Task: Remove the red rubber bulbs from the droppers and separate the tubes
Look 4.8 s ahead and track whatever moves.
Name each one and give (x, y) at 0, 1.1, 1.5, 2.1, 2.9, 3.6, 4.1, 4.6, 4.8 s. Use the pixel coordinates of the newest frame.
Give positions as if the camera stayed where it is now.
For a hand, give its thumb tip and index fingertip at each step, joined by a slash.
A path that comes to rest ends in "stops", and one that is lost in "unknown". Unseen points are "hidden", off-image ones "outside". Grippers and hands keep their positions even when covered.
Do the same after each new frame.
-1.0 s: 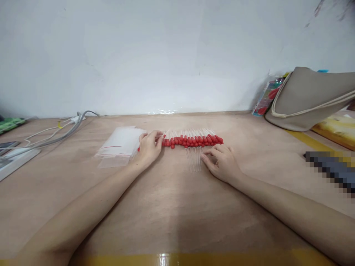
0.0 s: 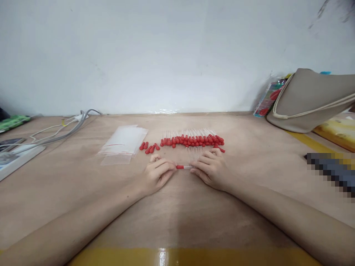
red rubber bulb: (179, 167) (180, 175) (160, 157) (138, 138) hidden hidden hidden hidden hidden
clear dropper tube: (191, 168) (191, 174) (198, 169) (195, 152) hidden hidden hidden hidden hidden
red rubber bulb: (161, 144) (161, 144) (161, 144) (161, 144) (161, 144) (163, 137) (176, 164) (180, 169) (180, 170)
clear dropper tube: hidden hidden hidden hidden hidden (169, 131) (189, 165) (189, 170) (189, 170)
left hand: (173, 169)/(177, 170) (182, 174)/(176, 179) (174, 172)/(171, 177) (143, 139)/(143, 135) (162, 144)/(157, 142) (160, 142)/(158, 143) (170, 169)/(172, 167) (181, 172)/(184, 167) (181, 173)/(180, 173)
right hand: (193, 169)/(191, 166) (192, 173)/(191, 173) (204, 170)/(198, 168) (199, 156)/(196, 155) (192, 164)/(193, 157) (203, 155)/(203, 145) (192, 170)/(191, 162) (188, 170)/(190, 171) (188, 172)/(190, 174)

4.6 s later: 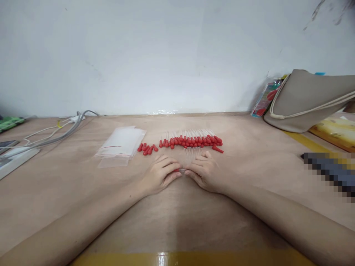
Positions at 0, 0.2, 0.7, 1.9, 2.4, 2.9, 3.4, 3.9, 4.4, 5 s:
red rubber bulb: (161, 144) (161, 144) (161, 144) (161, 144) (162, 151) (164, 159) (174, 166) (179, 172) (176, 173) (170, 170)
clear dropper tube: (162, 136) (162, 136) (162, 136) (162, 136) (171, 147) (181, 160) (187, 166) (187, 172) (186, 173) (190, 167)
left hand: (180, 174)/(183, 168) (179, 174)/(179, 175) (176, 174)/(174, 177) (154, 144)/(151, 143) (162, 139)/(156, 142) (163, 161)/(160, 160) (175, 171)/(175, 166) (180, 173)/(177, 177) (176, 173)/(177, 176) (172, 168)/(172, 175)
right hand: (187, 171)/(189, 172) (187, 173)/(189, 175) (194, 174)/(190, 172) (201, 162)/(202, 157) (208, 154)/(209, 156) (201, 161)/(201, 145) (188, 167)/(184, 163) (188, 173)/(186, 173) (194, 172)/(182, 171) (199, 169)/(190, 165)

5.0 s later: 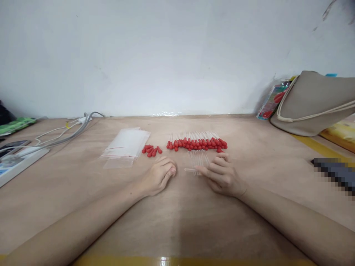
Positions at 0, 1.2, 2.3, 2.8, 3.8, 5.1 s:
red rubber bulb: hidden (172, 146) (167, 153) (183, 169) hidden hidden
clear dropper tube: hidden (172, 137) (180, 146) (195, 169) (202, 163) hidden
left hand: (176, 171)/(176, 178) (154, 147)/(154, 142) (162, 161)/(165, 159) (174, 173)/(179, 173) (172, 164)/(170, 170) (168, 146)/(160, 146)
right hand: (203, 173)/(194, 168) (200, 173)/(200, 161) (208, 159)/(207, 145) (196, 171)/(193, 166) (207, 165)/(201, 161) (201, 164)/(202, 160)

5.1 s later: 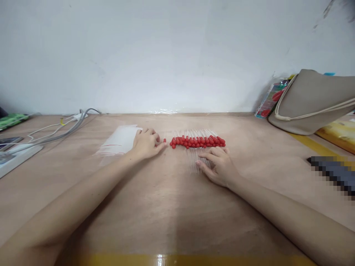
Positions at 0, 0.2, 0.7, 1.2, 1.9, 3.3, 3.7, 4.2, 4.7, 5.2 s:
red rubber bulb: (165, 140) (165, 141) (171, 161) (176, 167) (180, 174) (134, 136) hidden hidden hidden hidden
clear dropper tube: (165, 134) (166, 134) (185, 155) (190, 168) (190, 175) (191, 153) hidden hidden hidden hidden
red rubber bulb: hidden hidden hidden hidden hidden (172, 143) (170, 139) (167, 134) (179, 168) (179, 167)
clear dropper tube: hidden hidden hidden hidden hidden (175, 135) (174, 131) (172, 126) (192, 165) (192, 166)
left hand: (166, 143)/(158, 144) (167, 142)/(161, 145) (168, 163)/(166, 161) (178, 170)/(179, 162) (182, 175)/(180, 175) (144, 138)/(142, 137) (175, 144)/(171, 142) (166, 137)/(165, 139) (170, 172)/(177, 167) (170, 171)/(176, 168)
right hand: (199, 162)/(200, 158) (204, 156)/(204, 158) (200, 164)/(202, 146) (192, 170)/(189, 167) (194, 175)/(189, 173) (191, 161)/(189, 158) (187, 172)/(189, 160) (191, 168)/(189, 158) (195, 171)/(189, 155) (196, 167)/(188, 161)

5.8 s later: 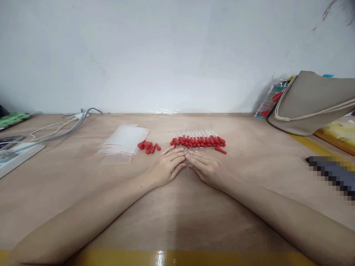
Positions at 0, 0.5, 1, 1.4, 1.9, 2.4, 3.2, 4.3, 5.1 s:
red rubber bulb: (183, 163) (183, 165) (181, 169) (168, 165) (141, 131) hidden hidden hidden hidden
clear dropper tube: (189, 163) (189, 165) (189, 169) (199, 163) (190, 152) (187, 154) hidden hidden hidden
red rubber bulb: hidden hidden hidden hidden hidden (174, 140) (174, 141) (179, 163) (184, 167)
clear dropper tube: hidden hidden hidden hidden hidden (177, 133) (179, 133) (190, 164) (190, 168)
left hand: (184, 165)/(188, 159) (184, 165)/(186, 164) (182, 169)/(185, 169) (171, 164)/(174, 165) (141, 133)/(143, 129) (145, 135)/(142, 139) (179, 145)/(177, 141) (168, 168)/(177, 165) (183, 169)/(184, 166)
right hand: (193, 166)/(184, 158) (194, 167)/(184, 163) (196, 171)/(187, 167) (206, 168)/(196, 163) (195, 154)/(189, 153) (180, 169)/(186, 165) (201, 158)/(200, 156) (192, 168)/(185, 158) (193, 169)/(185, 165)

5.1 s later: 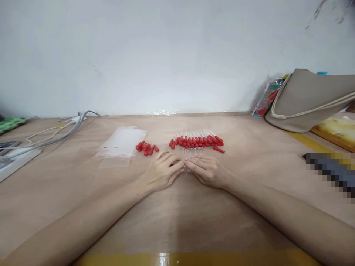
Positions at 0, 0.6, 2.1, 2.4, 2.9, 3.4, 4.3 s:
red rubber bulb: (171, 143) (171, 143) (171, 143) (173, 142) (166, 136) (172, 164) (180, 167)
clear dropper tube: (175, 134) (175, 134) (175, 134) (176, 135) (174, 131) (186, 163) (187, 168)
left hand: (182, 169)/(183, 167) (178, 171)/(177, 171) (174, 146)/(174, 144) (175, 146)/(175, 147) (163, 138)/(168, 137) (166, 168)/(167, 166) (181, 168)/(181, 168)
right hand: (192, 169)/(184, 166) (195, 172)/(188, 169) (181, 167)/(185, 157) (186, 161)/(188, 156) (191, 161)/(191, 156) (190, 168)/(185, 156) (191, 169)/(186, 167)

